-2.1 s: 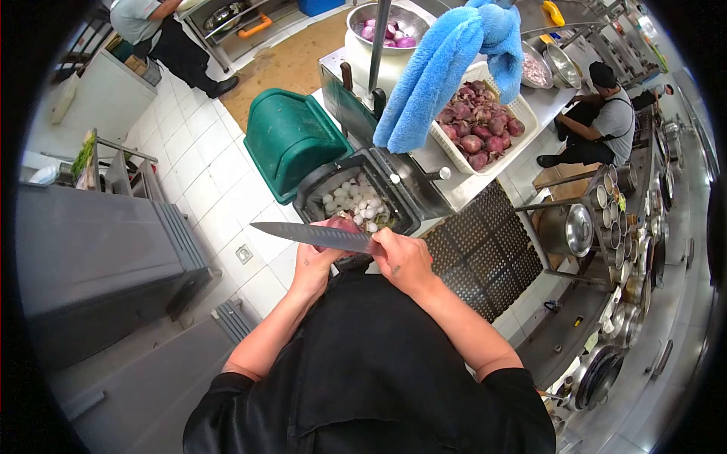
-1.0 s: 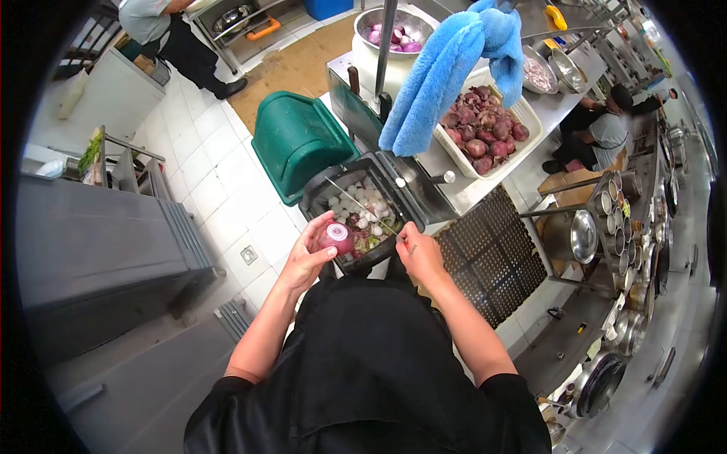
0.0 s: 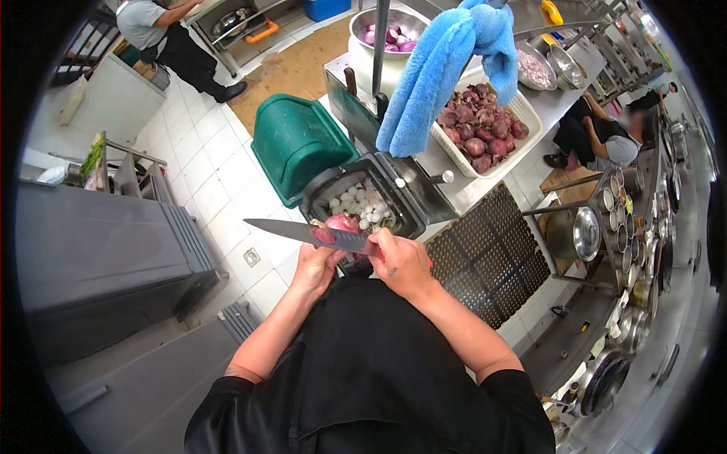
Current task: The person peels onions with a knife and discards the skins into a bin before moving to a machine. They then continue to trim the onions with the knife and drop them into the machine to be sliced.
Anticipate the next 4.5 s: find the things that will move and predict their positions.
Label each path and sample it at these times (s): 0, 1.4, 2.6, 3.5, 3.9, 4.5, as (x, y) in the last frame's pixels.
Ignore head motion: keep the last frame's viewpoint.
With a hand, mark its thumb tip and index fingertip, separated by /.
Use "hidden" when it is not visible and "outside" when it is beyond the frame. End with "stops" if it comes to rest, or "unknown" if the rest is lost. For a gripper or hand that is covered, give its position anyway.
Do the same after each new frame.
red onion: (340, 227) (363, 253) (330, 201) (335, 203) (339, 211) (340, 232)
red-handled chef's knife: (323, 236) (380, 223) (378, 199) (361, 203) (356, 203) (350, 204)
left hand: (335, 237)/(335, 222) (366, 269)/(378, 221) (308, 206)/(334, 185) (312, 208)/(341, 193) (313, 211)/(354, 200) (325, 239)/(346, 215)
right hand: (373, 251)/(375, 240) (400, 245)/(409, 231) (385, 233)/(385, 206) (379, 253)/(389, 256) stops

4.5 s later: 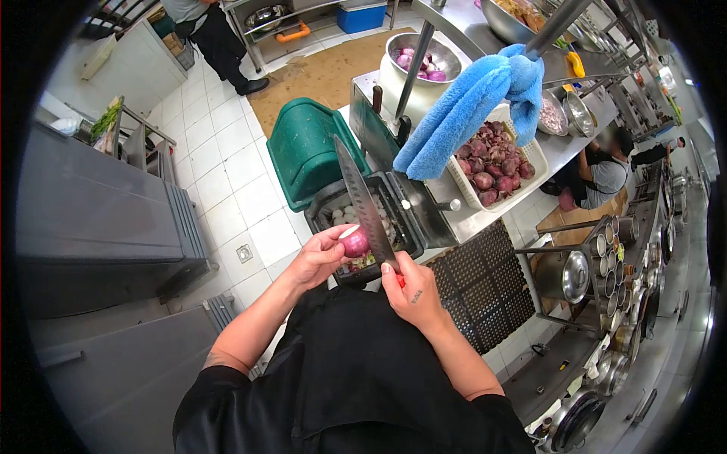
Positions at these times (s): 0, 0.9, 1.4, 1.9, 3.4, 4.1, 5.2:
red onion: (354, 241) (357, 249) (354, 238) (361, 234) (344, 243) (339, 229) (342, 233)
red-handled chef's knife: (369, 216) (360, 225) (357, 221) (342, 243) (383, 234) (327, 234) (360, 226)
left hand: (341, 244)/(361, 225) (353, 271)/(365, 231) (357, 256)/(358, 215) (358, 265)/(361, 215) (342, 255)/(352, 217) (346, 250)/(330, 212) (324, 240)/(345, 221)
right hand: (385, 267)/(393, 268) (386, 271)/(397, 275) (385, 271)/(389, 236) (370, 283)/(382, 234) (387, 249)/(382, 227) (350, 273)/(359, 227) (372, 250)/(366, 225)

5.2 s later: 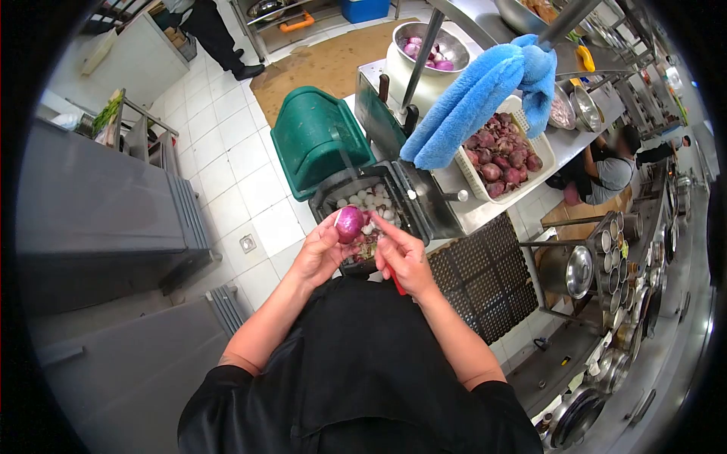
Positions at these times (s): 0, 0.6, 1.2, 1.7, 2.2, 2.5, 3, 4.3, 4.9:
red-handled chef's knife: (367, 216) (325, 232) (333, 228) (374, 209) (375, 215) (331, 227) (380, 207) (389, 208) (334, 221)
left hand: (331, 229)/(351, 210) (327, 229)/(353, 220) (333, 226)/(358, 221) (329, 226)/(352, 226) (329, 221)/(354, 222) (339, 227)/(347, 212) (336, 225)/(348, 212) (333, 222)/(354, 212) (335, 228)/(355, 217)
right hand: (380, 240)/(374, 214) (356, 268)/(362, 220) (364, 267)/(377, 215) (384, 241)/(383, 215) (381, 241)/(381, 212) (362, 265)/(370, 219) (385, 238)/(384, 215) (392, 230)/(387, 211) (362, 263)/(372, 216)

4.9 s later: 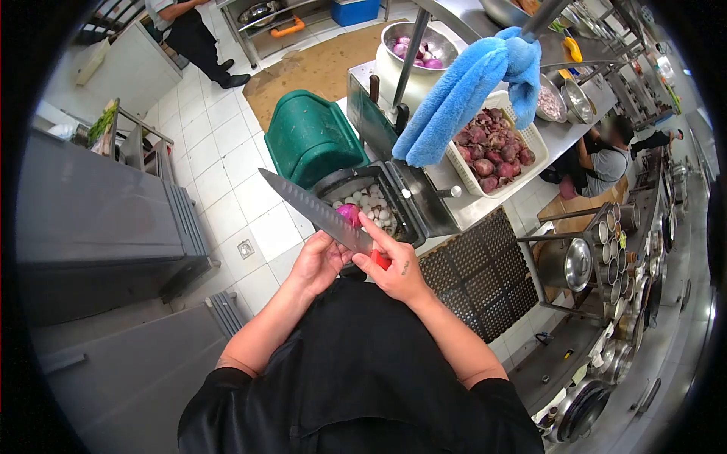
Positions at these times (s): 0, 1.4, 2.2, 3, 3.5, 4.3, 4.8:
red-handled chef's knife: (327, 219) (334, 206) (347, 202) (380, 199) (325, 222) (326, 221) (383, 201)
left hand: (329, 226)/(349, 216) (329, 220)/(349, 213) (327, 223)/(344, 214) (321, 220)/(342, 214) (335, 225)/(346, 201) (335, 238)/(338, 202) (330, 232)/(336, 200)
right hand: (357, 260)/(365, 213) (362, 244)/(364, 208) (366, 243)/(368, 208) (385, 225)/(384, 202) (360, 259)/(364, 209) (360, 262)/(366, 215) (388, 225)/(383, 206)

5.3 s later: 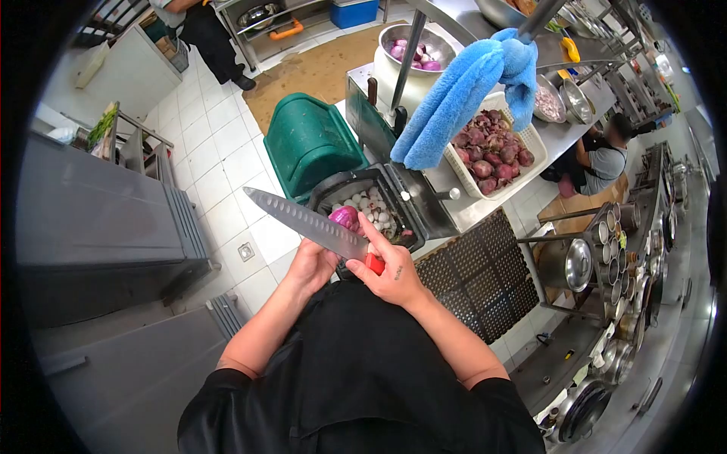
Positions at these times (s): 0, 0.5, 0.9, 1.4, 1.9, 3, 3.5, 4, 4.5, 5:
red onion: (344, 220) (344, 229) (346, 221) (341, 229) (343, 218) (328, 245) (334, 255) (332, 238) (274, 164) (274, 167)
red-handled chef's knife: (319, 229) (373, 213) (326, 227) (371, 200) (337, 211) (370, 200) (350, 215) (379, 216) (351, 220) (335, 174)
left hand: (333, 231)/(344, 213) (327, 231)/(348, 218) (333, 239)/(343, 213) (331, 237)/(340, 207) (334, 235)/(336, 204) (311, 220)/(335, 231) (330, 223)/(345, 248) (325, 203)/(342, 230) (267, 130)/(288, 140) (280, 143)/(288, 146)
right hand: (352, 265)/(365, 213) (382, 232)/(382, 206) (357, 264)/(367, 213) (376, 234)/(379, 208) (357, 260)/(360, 215) (383, 236)/(385, 213) (380, 251)/(385, 214) (383, 257)/(391, 234) (373, 232)/(377, 214) (358, 192)/(363, 178)

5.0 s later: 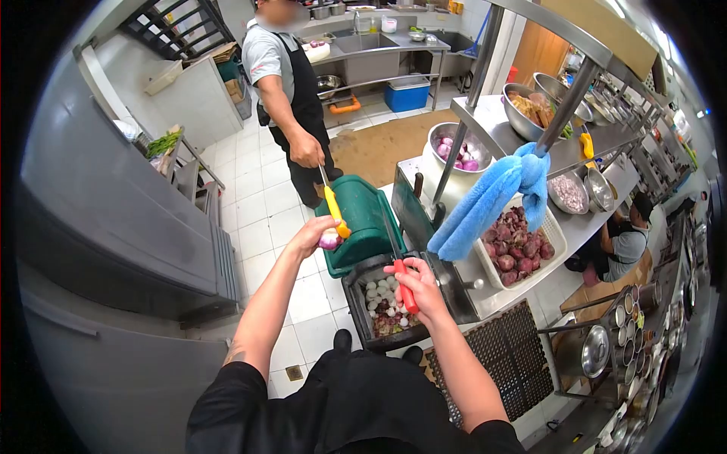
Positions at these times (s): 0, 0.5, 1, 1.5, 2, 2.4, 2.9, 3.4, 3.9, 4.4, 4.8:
red onion: (329, 239) (327, 282) (335, 337) (336, 341) (376, 334) (359, 316) (362, 307) (362, 306) (371, 311) (384, 306) (386, 305)
red-handled chef's knife: (398, 261) (380, 233) (355, 203) (321, 114) (321, 114) (321, 114) (321, 114) (321, 114) hidden hidden hidden
yellow-handled chef's knife: (328, 191) (326, 230) (334, 278) (333, 275) (389, 270) (413, 275) (382, 284) (387, 285) (376, 294) (363, 305) (371, 300)
left hand: (338, 220)/(344, 225) (334, 261)/(343, 265) (339, 319)/(351, 321) (343, 324)/(354, 324) (391, 327)/(390, 329) (355, 289)/(371, 300) (355, 269)/(382, 264) (355, 273)/(380, 273) (364, 298)/(377, 293) (371, 313)/(386, 304) (375, 311)/(388, 303)
right hand: (398, 273)/(403, 262) (385, 224)/(388, 220) (352, 189)/(359, 189) (348, 225)/(357, 218) (388, 297)/(395, 278) (414, 310)/(419, 290) (408, 322)/(409, 303) (410, 323)/(417, 301) (396, 330)/(417, 293) (384, 340)/(398, 303) (389, 335)/(399, 303)

